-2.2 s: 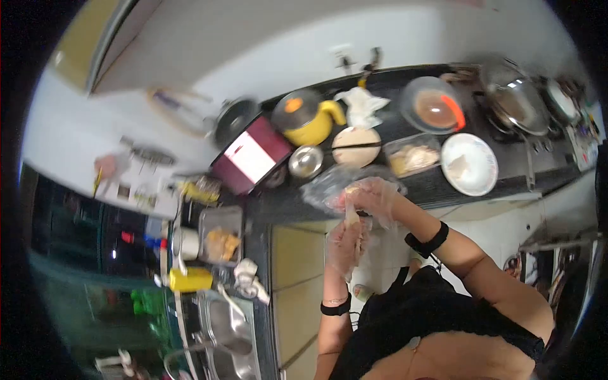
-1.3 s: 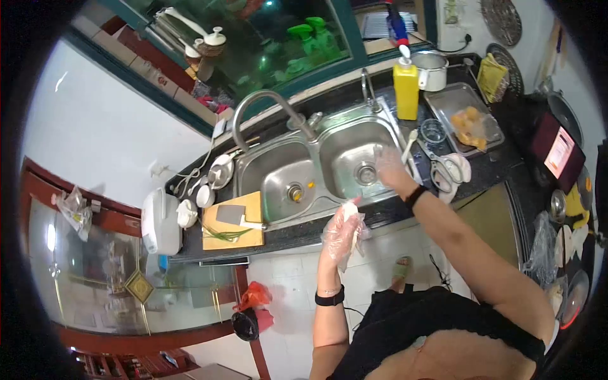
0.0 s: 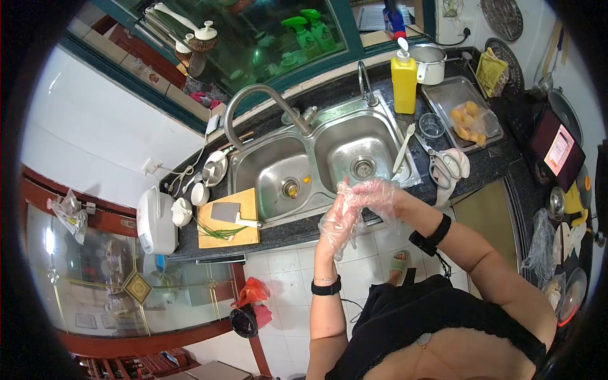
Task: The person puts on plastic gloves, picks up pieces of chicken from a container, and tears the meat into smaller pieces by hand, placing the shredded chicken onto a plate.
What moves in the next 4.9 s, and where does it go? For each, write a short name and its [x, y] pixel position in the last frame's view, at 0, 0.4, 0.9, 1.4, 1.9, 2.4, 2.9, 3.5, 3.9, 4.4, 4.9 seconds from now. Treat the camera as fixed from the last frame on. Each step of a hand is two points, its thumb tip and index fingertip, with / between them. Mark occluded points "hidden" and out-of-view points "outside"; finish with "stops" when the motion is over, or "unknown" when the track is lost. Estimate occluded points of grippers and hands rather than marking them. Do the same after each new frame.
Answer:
small pale chicken piece: [350, 203] [350, 204] [348, 207] [346, 222] [446, 196] [538, 293] [543, 346] [539, 352] [540, 356] [541, 349] [553, 329]
left hand: [358, 206]/[345, 182] [356, 209]/[345, 186] [354, 211]/[359, 206] [341, 209]/[354, 199] [445, 184]/[453, 183] [530, 303]/[530, 295] [537, 347]/[535, 345] [539, 347]/[548, 338] [542, 355]/[546, 349] [538, 348]/[541, 347] [554, 328]/[555, 328]
right hand: [352, 204]/[343, 199] [353, 194]/[346, 191] [350, 185]/[344, 183] [358, 161]/[365, 148] [449, 203]/[447, 199] [544, 297]/[539, 295] [544, 350]/[541, 348] [538, 360]/[543, 356] [536, 363]/[537, 361] [537, 359]/[539, 358] [535, 369]/[537, 367]

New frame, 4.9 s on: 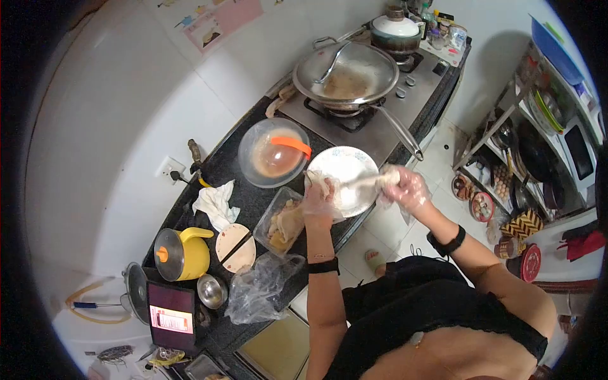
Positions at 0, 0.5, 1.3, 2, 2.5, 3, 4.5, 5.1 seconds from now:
small pale chicken piece: [318, 183] [335, 181] [336, 180] [318, 188] [339, 177] [332, 181] [333, 177] [330, 175]
left hand: [316, 184]/[315, 174] [334, 186]/[337, 175] [343, 186]/[342, 180] [324, 190]/[322, 179] [331, 179]/[340, 176] [338, 184]/[336, 190] [334, 182]/[335, 190] [332, 183]/[325, 179]
right hand: [381, 190]/[378, 180] [344, 190]/[343, 175] [349, 190]/[349, 180] [352, 178]/[356, 166] [348, 196]/[351, 188] [349, 197]/[354, 187] [350, 191]/[348, 187] [348, 192]/[342, 185]

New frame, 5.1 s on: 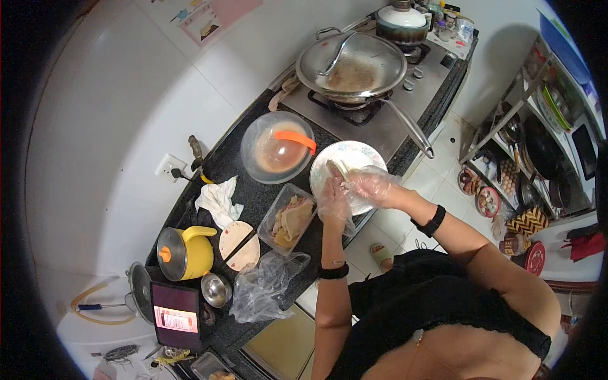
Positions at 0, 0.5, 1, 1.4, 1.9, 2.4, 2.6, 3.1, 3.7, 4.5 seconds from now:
small pale chicken piece: [336, 172] [338, 173] [342, 171] [348, 175] [338, 186] [340, 179] [341, 181] [347, 176] [356, 185] [346, 195]
left hand: [338, 180]/[331, 175] [341, 187]/[341, 177] [343, 180]/[344, 176] [353, 187]/[352, 178] [351, 201]/[350, 190] [352, 188]/[344, 171] [352, 189]/[349, 176] [354, 188]/[353, 178] [355, 193]/[361, 190] [349, 198]/[352, 187]
right hand: [354, 190]/[348, 182] [358, 185]/[356, 180] [353, 184]/[354, 180] [356, 169]/[357, 163] [356, 175]/[356, 171] [352, 201]/[351, 185] [353, 202]/[359, 189] [357, 188]/[357, 178] [362, 182]/[356, 169] [355, 197]/[343, 184]

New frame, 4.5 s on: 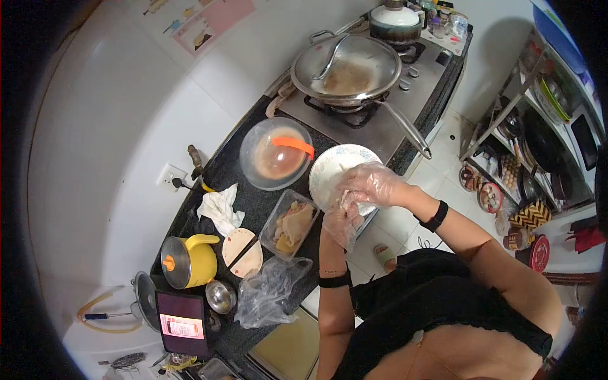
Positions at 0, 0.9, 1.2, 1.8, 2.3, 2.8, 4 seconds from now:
small pale chicken piece: [345, 199] [323, 236] [294, 333] [260, 305] stops
left hand: [349, 201]/[351, 191] [325, 247]/[329, 240] [285, 339]/[285, 334] [258, 319]/[245, 329] [250, 363]/[248, 364] [227, 366]/[231, 370] [292, 223]/[277, 212]
right hand: [354, 201]/[342, 188] [349, 178]/[337, 169] [294, 266]/[285, 257] [282, 285]/[264, 273] [277, 289]/[263, 282] [294, 268]/[297, 264] [285, 207]/[284, 204]

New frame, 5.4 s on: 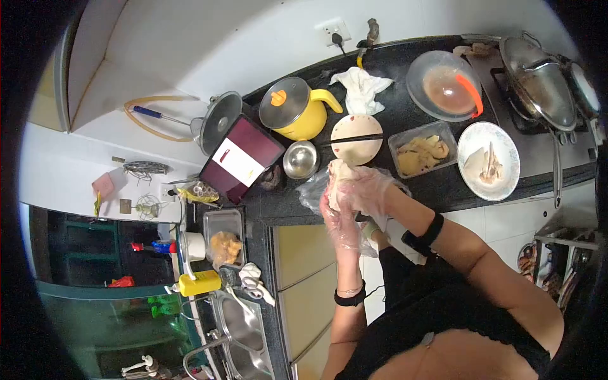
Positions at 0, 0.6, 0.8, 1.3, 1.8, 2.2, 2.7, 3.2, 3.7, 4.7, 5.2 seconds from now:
large pale chicken piece: [339, 182] [332, 189] [334, 186] [345, 184] [347, 183] [345, 184] [341, 183] [333, 186] [325, 189] [314, 195] [303, 191]
left hand: [346, 198]/[329, 186] [340, 203]/[323, 194] [342, 208]/[330, 197] [352, 205]/[349, 195] [352, 204]/[350, 195] [347, 202]/[343, 191] [337, 192]/[334, 185] [325, 195]/[324, 185] [337, 198]/[323, 181] [324, 202]/[315, 196] [310, 199]/[297, 189]
right hand: [342, 192]/[332, 181] [334, 187]/[325, 186] [336, 193]/[335, 188] [345, 193]/[334, 182] [346, 185]/[340, 179] [349, 176]/[346, 183] [364, 199]/[355, 191] [367, 174]/[361, 170] [358, 188]/[356, 194] [353, 197]/[367, 200] [360, 187]/[354, 178]

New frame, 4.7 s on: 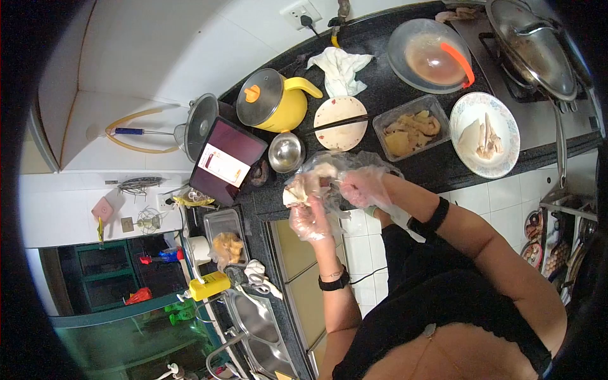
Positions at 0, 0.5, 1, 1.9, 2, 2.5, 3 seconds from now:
large pale chicken piece: [299, 191] [288, 188] [302, 184] [313, 184] [313, 184] [313, 188] [316, 190]
left hand: [311, 197]/[301, 192] [295, 196]/[282, 187] [309, 192]/[293, 177] [319, 194]/[303, 173] [319, 195]/[305, 173] [317, 198]/[307, 179] [320, 198]/[309, 181]
right hand: [340, 189]/[354, 190] [348, 176]/[340, 167] [333, 187]/[326, 168] [340, 198]/[341, 195] [338, 197]/[339, 193] [331, 196]/[331, 191] [329, 180]/[327, 186]

